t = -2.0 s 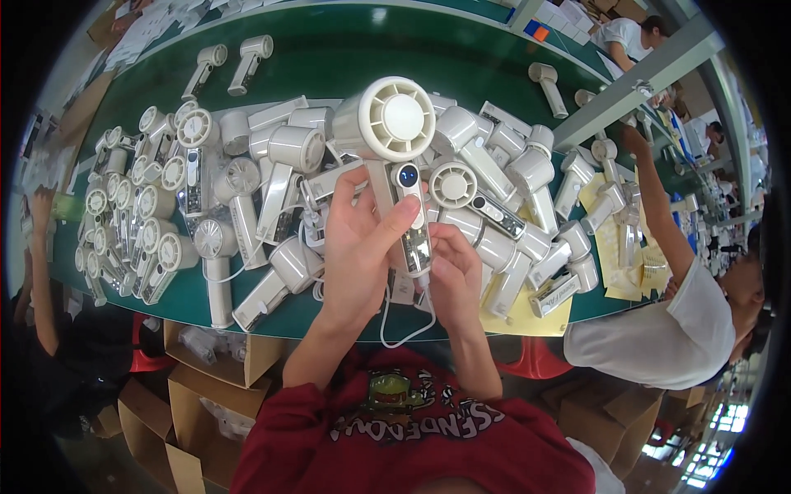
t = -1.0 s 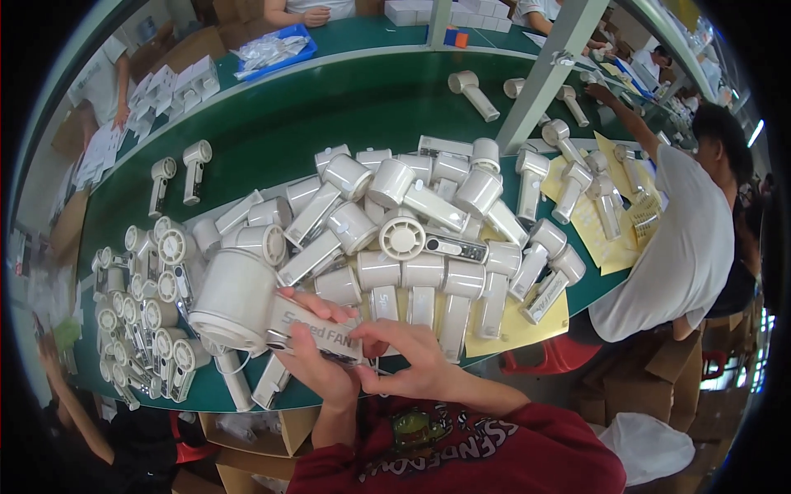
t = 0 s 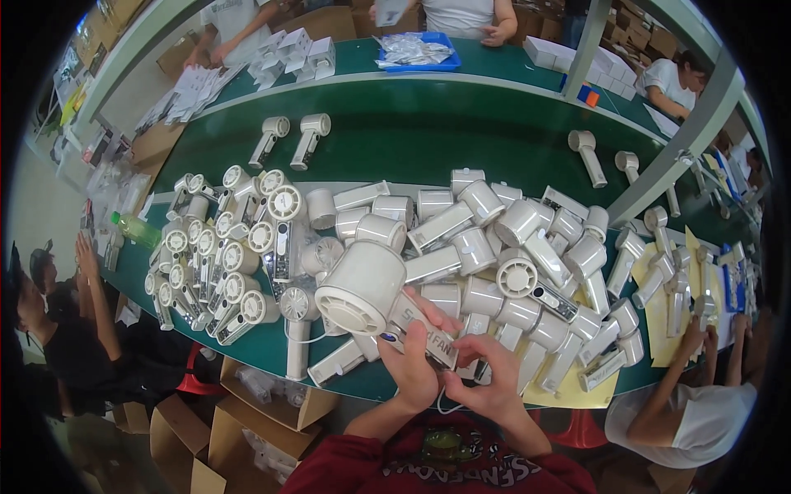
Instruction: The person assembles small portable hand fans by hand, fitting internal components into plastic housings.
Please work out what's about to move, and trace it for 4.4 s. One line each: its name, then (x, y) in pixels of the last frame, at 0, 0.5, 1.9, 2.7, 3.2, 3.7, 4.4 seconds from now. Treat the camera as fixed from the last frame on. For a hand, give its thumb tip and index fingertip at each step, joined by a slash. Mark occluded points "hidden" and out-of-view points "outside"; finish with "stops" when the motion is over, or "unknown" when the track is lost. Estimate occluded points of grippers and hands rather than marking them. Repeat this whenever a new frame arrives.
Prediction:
white handheld fan: (389, 309) (402, 285) (422, 296) (451, 278) (435, 280) (230, 235) (667, 310)
white charging cable: (442, 405) (459, 388) (458, 395) (450, 397) (443, 400) (461, 411) (554, 428)
left hand: (410, 323)/(416, 289) (403, 298)/(410, 265) (412, 288)/(427, 268) (431, 274)/(464, 266) (431, 284)/(438, 254) (252, 219)/(261, 191) (662, 322)/(652, 315)
right hand: (446, 373)/(457, 344) (457, 345)/(464, 332) (452, 352)/(459, 346) (523, 330)/(518, 322) (452, 367)/(478, 324) (482, 389)/(494, 362) (567, 421)/(603, 414)

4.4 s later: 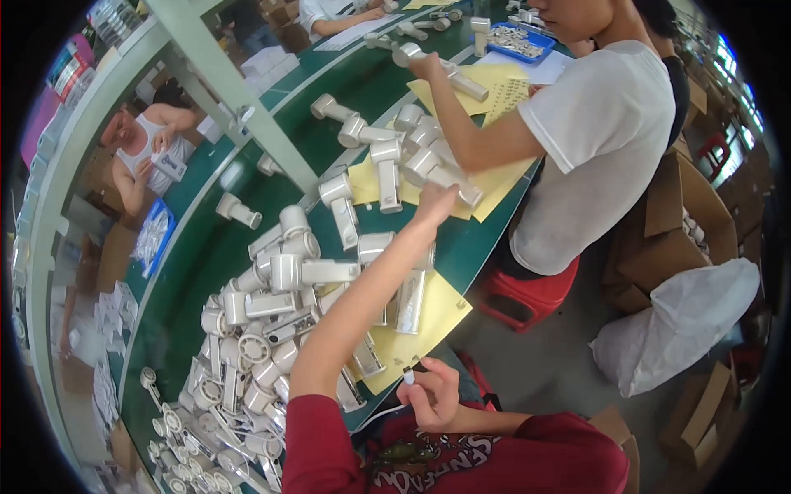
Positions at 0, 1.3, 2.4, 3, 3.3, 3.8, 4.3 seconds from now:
white handheld fan: (237, 210) (237, 210) (230, 231) (168, 333) (192, 401) (213, 399) (211, 394)
white charging cable: (381, 414) (309, 430) (329, 432) (282, 423) (280, 454) (289, 453) (304, 456)
left hand: (452, 184)/(444, 188) (353, 420)/(360, 417) (242, 222)/(238, 243) (168, 328)/(189, 322) (188, 395)/(202, 382) (207, 394)/(222, 381) (218, 390)/(221, 375)
right hand: (412, 386)/(426, 357) (450, 301)/(461, 293) (340, 407)/(331, 405) (256, 395)/(258, 388) (259, 429)/(259, 423) (268, 419)/(270, 416) (281, 416)/(285, 417)

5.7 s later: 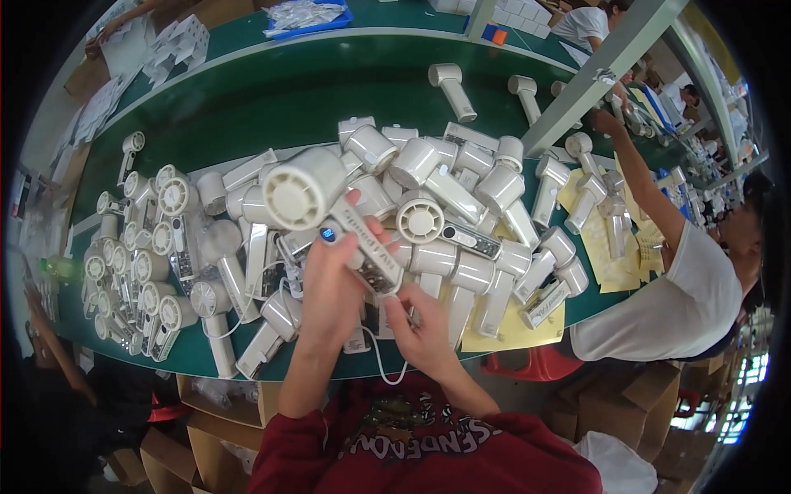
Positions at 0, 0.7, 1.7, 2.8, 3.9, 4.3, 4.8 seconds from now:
white handheld fan: (334, 220) (265, 172) (240, 110) stops
white handheld fan: (451, 90) (451, 90) (427, 92) (303, 220) (321, 241) (310, 247) (338, 246)
white charging cable: (388, 377) (397, 373) (420, 373) (390, 374) (390, 376) (376, 379) (380, 380)
left hand: (344, 228)/(356, 200) (235, 155)/(283, 149) (447, 97)/(416, 97) (314, 208)/(347, 222) (325, 228)/(352, 240) (329, 238)/(348, 247) (360, 277)/(342, 223)
right hand: (388, 302)/(396, 309) (411, 335)/(428, 344) (459, 331)/(468, 343) (371, 307)/(387, 308) (368, 304)/(383, 303) (369, 308)/(376, 306) (399, 321)/(402, 333)

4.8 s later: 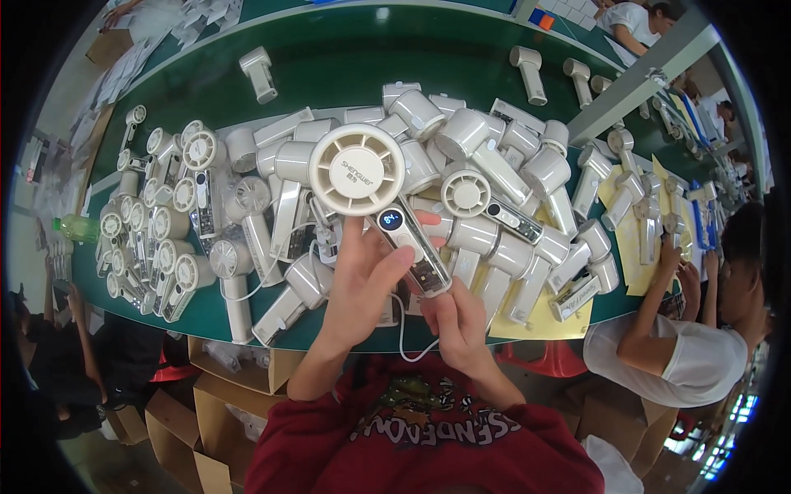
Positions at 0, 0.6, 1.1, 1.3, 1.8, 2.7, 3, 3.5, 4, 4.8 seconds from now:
white handheld fan: (381, 207) (383, 204) (384, 197) (317, 177) (303, 168) (380, 262) (384, 267) (382, 284) (312, 24) (238, 61)
white handheld fan: (529, 73) (529, 73) (529, 73) (529, 73) (529, 73) (529, 73) (529, 73) (529, 73) (529, 73) (469, 47)
white charging cable: (407, 356) (405, 355) (408, 355) (399, 302) (423, 350) (449, 255) (457, 253) (463, 281) (481, 275) (516, 331)
left hand: (402, 243)/(385, 185) (399, 228)/(400, 194) (422, 240)/(409, 189) (313, 185)/(344, 165) (286, 185)/(311, 169) (348, 253)/(405, 270) (374, 267)/(406, 274) (372, 274)/(405, 306) (300, 57)/(280, 48) (489, 52)/(476, 58)
right hand: (434, 295)/(435, 308) (427, 298)/(427, 306) (423, 298)/(431, 308) (374, 332)/(391, 336) (446, 292)/(450, 294) (419, 260)/(431, 202) (419, 261)/(430, 208) (480, 279)/(431, 255) (540, 285)/(538, 252) (573, 297)/(560, 289)

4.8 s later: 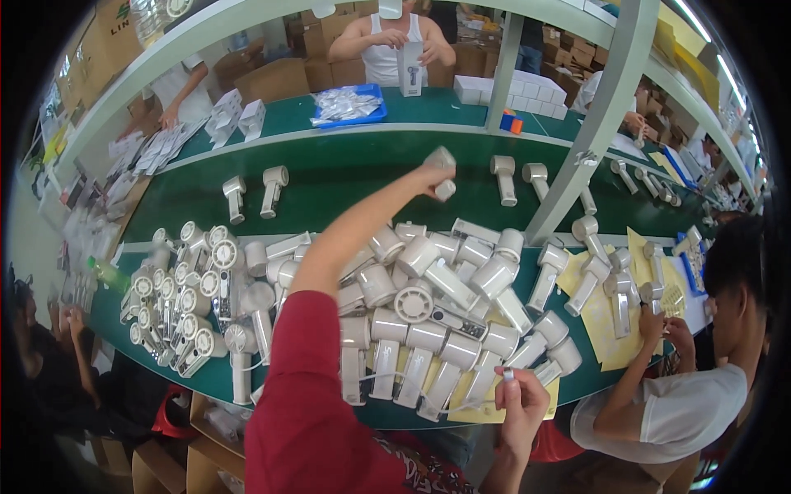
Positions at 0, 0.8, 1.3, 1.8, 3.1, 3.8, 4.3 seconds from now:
white handheld fan: (440, 173) (330, 306) (313, 311) (319, 307) (271, 285) (313, 190) (293, 194)
white charging cable: (457, 408) (385, 416) (378, 424) (375, 427) (386, 423) (403, 419) (414, 415)
left hand: (456, 175)/(448, 181) (348, 285)/(360, 288) (366, 304)/(364, 291) (358, 317)/(371, 290) (277, 261)/(323, 255) (322, 187)/(317, 196) (447, 177)/(432, 167)
right hand: (509, 378)/(498, 372) (376, 369)/(383, 368) (384, 367)/(386, 370) (393, 377)/(392, 384) (418, 375)/(419, 374) (451, 370)/(451, 370) (457, 369)/(459, 369)

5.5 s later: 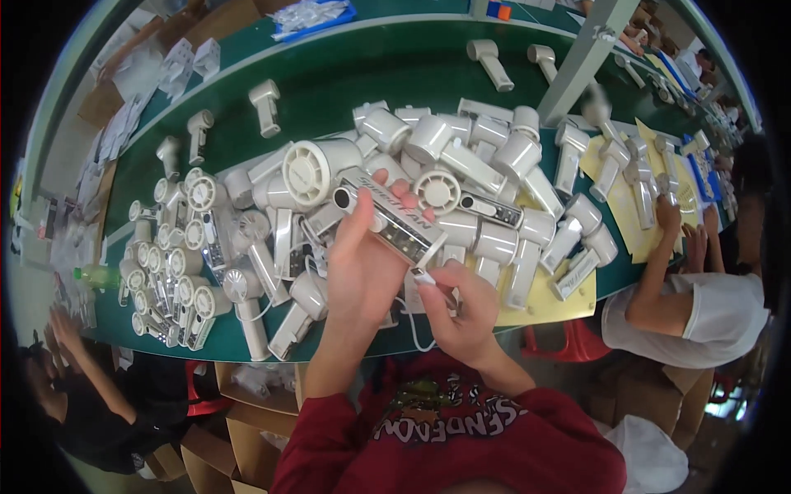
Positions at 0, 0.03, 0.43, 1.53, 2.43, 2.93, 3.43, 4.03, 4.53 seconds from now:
white handheld fan: (358, 198) (358, 200) (360, 212) (357, 207) (353, 215) (311, 225) (349, 249) (362, 274) (375, 281)
white charging cable: (419, 345) (417, 345) (422, 347) (421, 356) (419, 357) (415, 355) (420, 340) (425, 321) (422, 315)
left hand: (355, 190)/(393, 173) (350, 194)/(388, 175) (357, 209)/(388, 190) (388, 225)/(387, 194) (402, 242)/(392, 195) (289, 246)/(332, 213) (327, 239)/(382, 230) (322, 273)/(388, 261) (349, 269)/(405, 271)
right hand: (420, 283)/(428, 275) (423, 285)/(432, 277) (437, 295)/(441, 290) (430, 288)/(432, 296) (426, 291)/(433, 298) (420, 291)/(417, 287) (433, 269)/(427, 261) (394, 279)/(392, 222) (393, 270)/(384, 233)

